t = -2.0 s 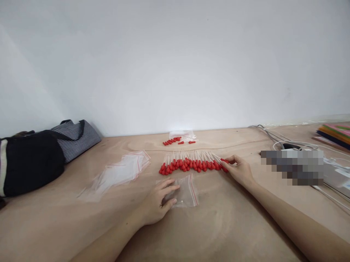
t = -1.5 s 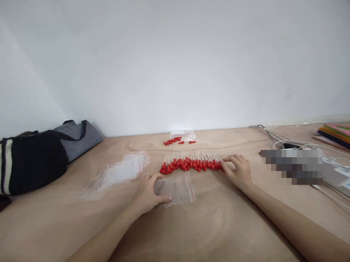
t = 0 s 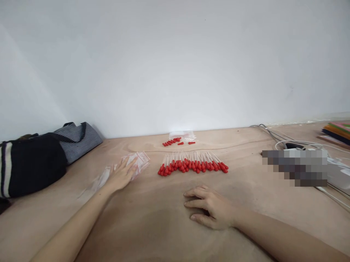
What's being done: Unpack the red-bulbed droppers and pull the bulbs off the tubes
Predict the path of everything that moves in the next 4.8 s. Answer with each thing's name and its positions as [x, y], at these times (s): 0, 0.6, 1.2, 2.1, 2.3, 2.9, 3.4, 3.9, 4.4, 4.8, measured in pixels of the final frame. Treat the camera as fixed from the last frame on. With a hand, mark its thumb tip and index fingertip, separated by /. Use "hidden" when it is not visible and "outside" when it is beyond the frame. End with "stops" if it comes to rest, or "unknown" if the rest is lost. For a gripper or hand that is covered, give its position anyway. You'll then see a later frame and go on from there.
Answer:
clear zip bag: [133, 164] [126, 170] stops
red rubber bulb: hidden hidden hidden [177, 182] [178, 184] [180, 184] [181, 184] [168, 178] [136, 167] [142, 169]
clear dropper tube: hidden hidden hidden [187, 181] [188, 182] [188, 185] [188, 185] [189, 180] [187, 172] [189, 171]
left hand: [135, 167]/[136, 160] [172, 210]/[180, 191] [178, 168]/[182, 162] [176, 188]/[178, 181] [179, 191]/[182, 183] [184, 186]/[183, 188] [182, 186]/[183, 189] [169, 177]/[173, 177] [136, 168]/[135, 163] [144, 169]/[144, 169]
right hand: [194, 223]/[184, 209] [196, 203]/[186, 187] [189, 189]/[185, 187] [189, 184]/[185, 176] [189, 185]/[185, 179] [189, 184]/[190, 185] [190, 184]/[190, 185] [194, 181]/[190, 181] [197, 179]/[187, 172] [199, 178]/[190, 171]

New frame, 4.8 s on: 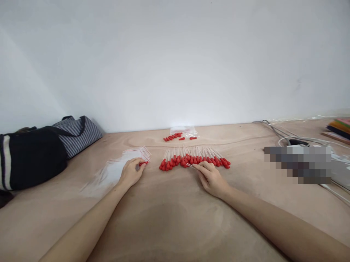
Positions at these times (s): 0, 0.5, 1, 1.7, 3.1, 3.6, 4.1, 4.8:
red rubber bulb: [143, 164] [146, 163] [150, 165] [158, 169] stops
clear dropper tube: [191, 166] [204, 157] hidden hidden hidden hidden hidden hidden
red rubber bulb: hidden hidden hidden hidden hidden [177, 186] [181, 187] [149, 159]
clear dropper tube: hidden hidden hidden hidden [182, 175] [186, 182] [190, 187] [189, 160]
left hand: [144, 164]/[145, 164] [148, 163]/[146, 156] [182, 169]/[184, 159] [186, 167]/[187, 158] [179, 174]/[182, 179] [185, 187]/[187, 186] [184, 190]/[180, 194] [149, 162]/[152, 158]
right hand: [201, 173]/[191, 166] [203, 160]/[201, 159] [194, 156]/[191, 155] [197, 160]/[193, 158] [192, 177]/[187, 176] [192, 183]/[187, 178] [195, 185]/[195, 188] [195, 166]/[189, 165]

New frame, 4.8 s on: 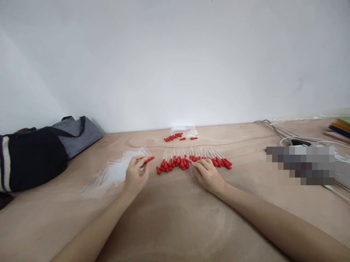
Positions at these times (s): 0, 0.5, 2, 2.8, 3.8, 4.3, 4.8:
red rubber bulb: [149, 160] [140, 163] [135, 163] stops
red rubber bulb: hidden hidden hidden [172, 173] [188, 186] [177, 183] [135, 159]
clear dropper tube: hidden hidden hidden [180, 162] [194, 186] [198, 179] [194, 167]
left hand: [149, 163]/[152, 158] [141, 165]/[140, 164] [187, 160]/[186, 162] [170, 176]/[173, 172] [185, 186]/[186, 189] [177, 183]/[178, 185] [136, 162]/[134, 158]
right hand: [196, 167]/[190, 166] [188, 164]/[191, 167] [198, 173]/[196, 172] [197, 171]/[191, 164] [198, 183]/[196, 185] [201, 179]/[199, 179] [204, 174]/[195, 165]

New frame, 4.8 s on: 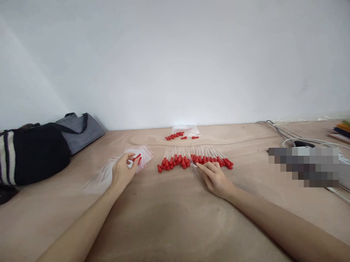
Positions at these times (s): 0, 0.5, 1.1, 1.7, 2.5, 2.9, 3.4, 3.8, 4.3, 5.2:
red rubber bulb: [160, 168] [160, 168] [153, 164] [136, 163] stops
red rubber bulb: [137, 156] [134, 162] [129, 162] stops
red rubber bulb: hidden hidden hidden hidden hidden hidden hidden hidden [157, 164] [185, 185]
clear dropper tube: hidden hidden hidden hidden hidden hidden hidden hidden [157, 154] [192, 186]
left hand: [138, 159]/[136, 155] [142, 161]/[137, 159] [155, 164]/[152, 167] [170, 171]/[172, 166] [188, 168]/[190, 163] [182, 168]/[184, 159] [164, 168]/[164, 162] [163, 167]/[163, 162] [157, 164]/[157, 164] [186, 186]/[188, 187]
right hand: [205, 173]/[196, 163] [205, 173]/[196, 165] [203, 172]/[196, 167] [203, 168]/[202, 171] [198, 166]/[196, 168] [190, 164]/[189, 166] [188, 170]/[190, 164] [194, 172]/[194, 169] [204, 176]/[202, 177] [191, 184]/[190, 183]

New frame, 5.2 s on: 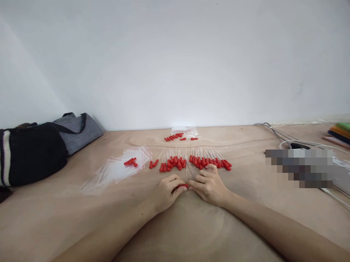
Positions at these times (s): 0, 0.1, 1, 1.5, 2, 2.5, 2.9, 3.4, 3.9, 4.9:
red rubber bulb: [184, 186] [184, 186] [143, 157] [135, 160] hidden hidden hidden hidden hidden hidden
clear dropper tube: [191, 187] [191, 187] [193, 169] [197, 167] [189, 163] hidden hidden hidden hidden hidden
red rubber bulb: [155, 163] [155, 163] [155, 163] [155, 163] [155, 163] [154, 164] [152, 158] [184, 185] [184, 187] [127, 158]
clear dropper tube: [161, 154] [161, 154] [161, 154] [161, 154] [161, 154] [161, 154] [161, 148] [191, 185] [191, 187] [188, 160]
left hand: [185, 187]/[187, 188] [184, 186]/[184, 190] [143, 160]/[147, 156] [143, 160]/[139, 157] [161, 167]/[162, 168] [155, 165]/[152, 164] [151, 160]/[149, 160] [182, 185]/[182, 187] [184, 187]/[183, 192] [131, 158]/[128, 157]
right hand: [190, 185]/[189, 184] [191, 185]/[191, 185] [203, 177]/[193, 169] [204, 172]/[199, 170] [190, 162]/[190, 165] [188, 169]/[189, 167] [199, 179]/[196, 177] [194, 184]/[190, 183] [193, 186]/[192, 189] [190, 161]/[189, 164]

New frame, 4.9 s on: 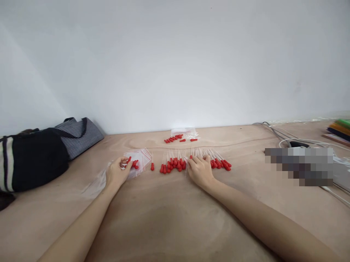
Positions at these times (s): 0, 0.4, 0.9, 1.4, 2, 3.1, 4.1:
red rubber bulb: hidden hidden hidden hidden [179, 165] [180, 181] [165, 168]
clear dropper tube: hidden hidden hidden hidden [184, 156] [189, 182] [195, 164]
left hand: [132, 161]/[128, 160] [134, 160]/[131, 160] [182, 171]/[183, 165] [185, 168]/[184, 166] [180, 167]/[179, 169] [175, 182]/[178, 181] [163, 169]/[168, 165]
right hand: [190, 162]/[189, 166] [187, 165]/[188, 167] [194, 179]/[194, 176] [188, 173]/[190, 174] [188, 169]/[187, 167] [191, 181]/[186, 179] [203, 170]/[195, 162]

